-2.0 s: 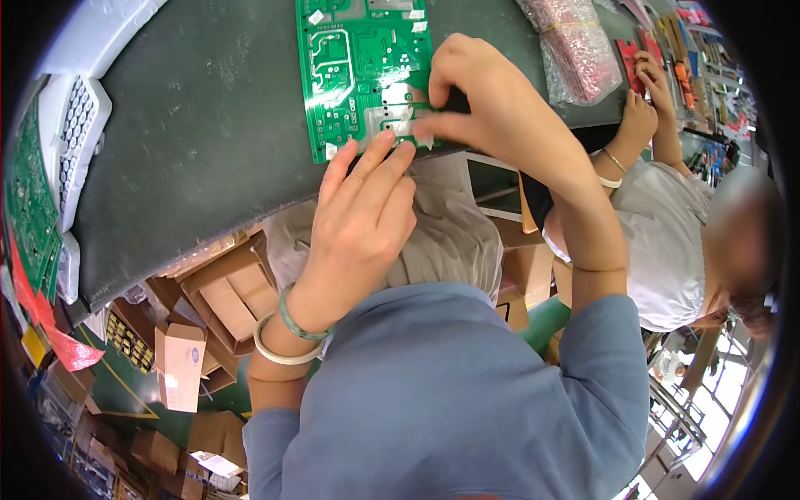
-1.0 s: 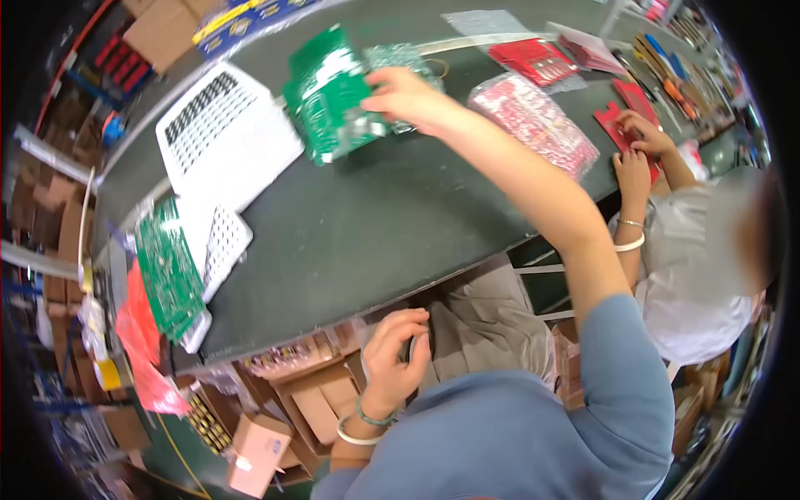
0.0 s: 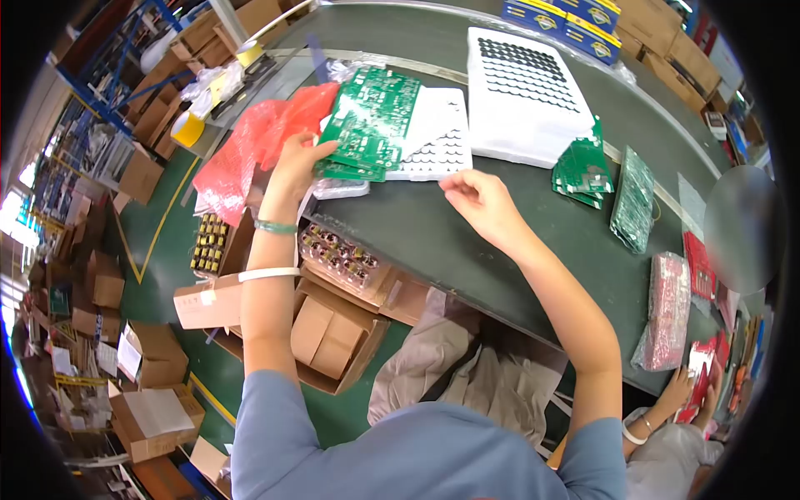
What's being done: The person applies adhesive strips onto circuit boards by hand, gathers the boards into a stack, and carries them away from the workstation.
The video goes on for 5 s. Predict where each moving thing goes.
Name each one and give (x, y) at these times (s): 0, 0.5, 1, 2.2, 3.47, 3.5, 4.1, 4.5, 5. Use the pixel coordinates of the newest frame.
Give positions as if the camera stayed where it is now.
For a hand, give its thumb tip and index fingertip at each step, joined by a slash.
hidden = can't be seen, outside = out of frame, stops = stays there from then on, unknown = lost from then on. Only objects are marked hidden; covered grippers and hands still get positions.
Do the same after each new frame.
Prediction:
green circuit board: hidden hidden hidden (569, 293) (589, 303) (589, 306) (589, 306) (589, 306) (594, 297)
green circuit board: hidden hidden hidden (528, 293) (528, 269) stops
stack of green circuit boards: (370, 121) (377, 104) (422, 105) (519, 292) hidden hidden hidden hidden hidden
white adhesive strip: hidden (332, 143) (401, 139) hidden (535, 369) (538, 368) (537, 369) hidden hidden
left hand: (335, 140)/(322, 133) (346, 156)/(325, 132) (421, 170)/(393, 132) (491, 364)/(486, 350) (524, 372)/(541, 346) (526, 370)/(548, 332) (529, 367)/(543, 353) (518, 345)/(523, 342) (559, 360)/(562, 355)
right hand: (449, 195)/(444, 189) (332, 132)/(386, 99) (400, 121)/(411, 101) (561, 343)/(566, 308) (584, 362)/(594, 348) (581, 366)/(590, 353) (543, 375)/(553, 370) (532, 380)/(542, 372) (631, 253)/(628, 250)

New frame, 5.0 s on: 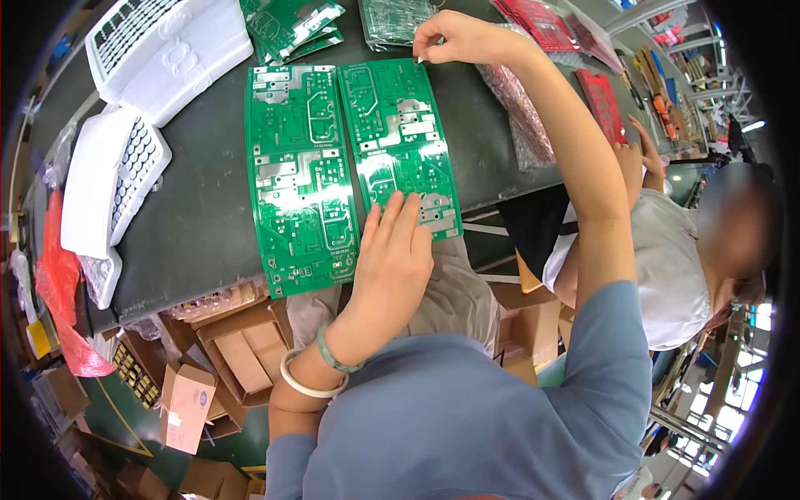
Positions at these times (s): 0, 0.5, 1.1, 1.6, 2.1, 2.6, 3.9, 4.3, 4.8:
green circuit board: (400, 144) (397, 140) (397, 142) (387, 147) (387, 155) (395, 153) (395, 158) (383, 158) (383, 158)
white adhesive strip: hidden hidden hidden hidden (350, 249) (368, 251) hidden (375, 221) (371, 235)
left hand: (417, 245)/(416, 236) (415, 243)/(417, 232) (415, 244)/(415, 232) (398, 244)/(399, 238) (344, 254)/(345, 242) (354, 254)/(344, 216) (396, 242)/(399, 237) (365, 239)/(369, 218) (361, 243)/(352, 217)
right hand: (424, 57)/(419, 56) (426, 60)/(424, 60) (421, 62)/(425, 58) (411, 62)/(408, 36) (423, 117)/(424, 80) (388, 246)/(382, 239) (422, 130)/(424, 119) (420, 156)/(427, 139) (395, 241)/(383, 230)

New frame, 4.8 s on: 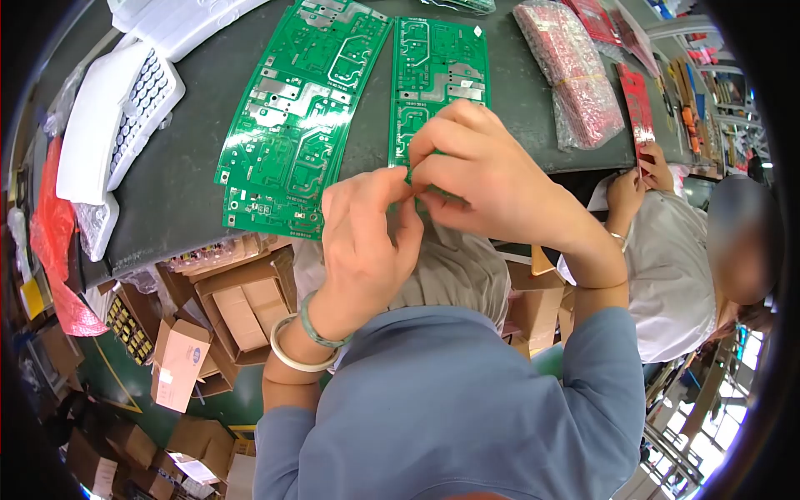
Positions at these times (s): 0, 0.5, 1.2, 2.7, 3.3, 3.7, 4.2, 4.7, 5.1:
green circuit board: (438, 97) (438, 97) (438, 97) hidden (447, 106) stops
white adhesive strip: (411, 189) (407, 206) hidden hidden hidden (438, 204) (434, 212) hidden hidden
left hand: (397, 197)/(398, 164) (409, 220)/(410, 182) (407, 236)/(407, 186) unknown
right hand: (434, 199)/(427, 184) (423, 98)/(424, 87) (413, 79)/(429, 60) (485, 108)/(488, 106) (486, 105)/(506, 102) (455, 223)/(464, 203) (450, 219)/(450, 209) (493, 129)/(498, 122) (486, 119)/(490, 114)

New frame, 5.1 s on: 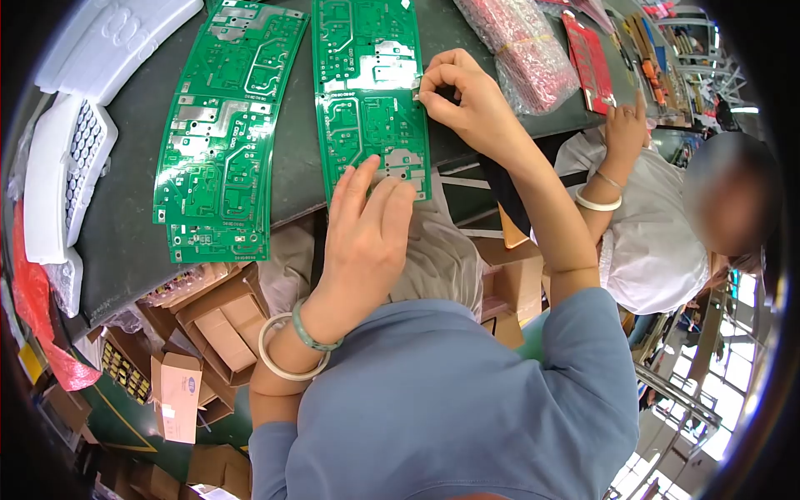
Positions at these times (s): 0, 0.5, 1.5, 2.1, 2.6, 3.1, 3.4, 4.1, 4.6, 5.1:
white adhesive strip: hidden hidden (367, 238) hidden hidden hidden (366, 250) (324, 262) hidden hidden
left hand: (390, 209)/(403, 189) (388, 210)/(400, 189) (358, 241)/(358, 234) (385, 243)/(384, 235) unknown
right hand: (421, 100)/(425, 94) (437, 83)/(459, 73) (385, 235)/(383, 231) (420, 181)/(424, 171) (414, 180)/(419, 173) (429, 176)/(437, 154) (390, 261)/(383, 235) (387, 285)/(388, 287) (358, 204)/(356, 199) (360, 205)/(357, 181)

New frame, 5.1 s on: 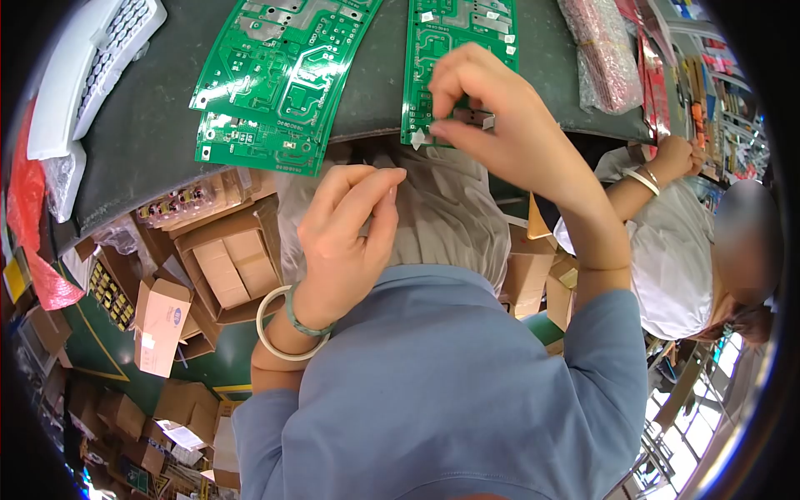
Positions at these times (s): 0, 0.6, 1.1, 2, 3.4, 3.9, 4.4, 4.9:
green circuit board: (462, 30) (462, 30) (470, 44) (469, 40) outside stops
green circuit board: (282, 35) (282, 35) (282, 35) (282, 35) (312, 21) (337, 24) (462, 58) (453, 48)
white adhesive strip: hidden (448, 204) hidden hidden hidden hidden (463, 194) (431, 170)
left hand: (385, 192)/(399, 167) (431, 214)/(438, 175) (442, 168)/(478, 141) (449, 173)/(480, 143) (389, 202)/(392, 195) (370, 171)/(367, 164) (448, 201)/(458, 193) (415, 179)/(410, 146)
right hand: (440, 140)/(448, 112) (463, 207)/(465, 205) (516, 162)/(526, 157) (527, 127)/(542, 124) outside outside (518, 153)/(511, 135) (454, 237)/(458, 216)

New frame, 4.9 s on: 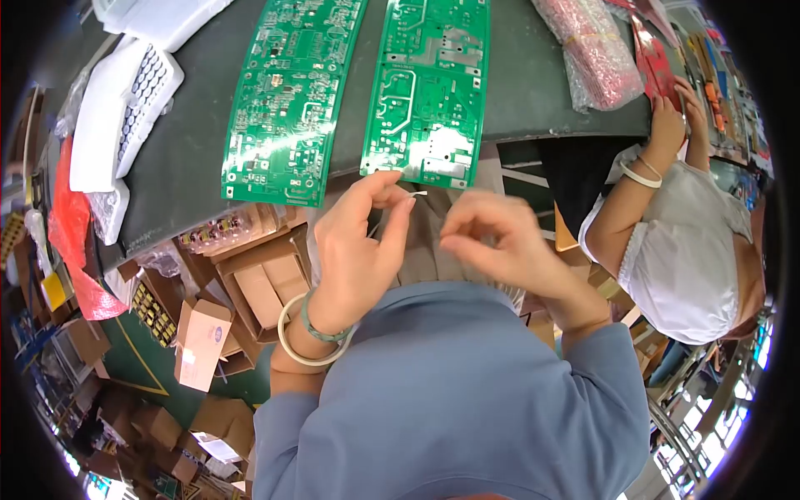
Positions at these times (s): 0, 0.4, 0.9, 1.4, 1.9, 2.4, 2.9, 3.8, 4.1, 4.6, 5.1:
white adhesive strip: (416, 194) (421, 210) hidden hidden hidden (428, 137) (407, 149) hidden hidden (413, 163) (364, 165)
left hand: (404, 203)/(394, 174) (407, 217)/(411, 207) (430, 192)/(432, 181) (447, 188)/(454, 167) (448, 190)/(453, 171) (411, 152)/(422, 119) (394, 166)/(394, 133) (435, 176)/(438, 165) (435, 172)/(440, 165) (399, 171)/(402, 111) (357, 165)/(331, 145)
right hand: (444, 253)/(446, 233) (441, 209)/(439, 201) (487, 84)/(496, 73) outside outside (467, 86)/(460, 64) (434, 167)/(423, 151) (464, 56)/(466, 46) (460, 46)/(455, 22) (434, 170)/(422, 147) (432, 188)/(430, 184)

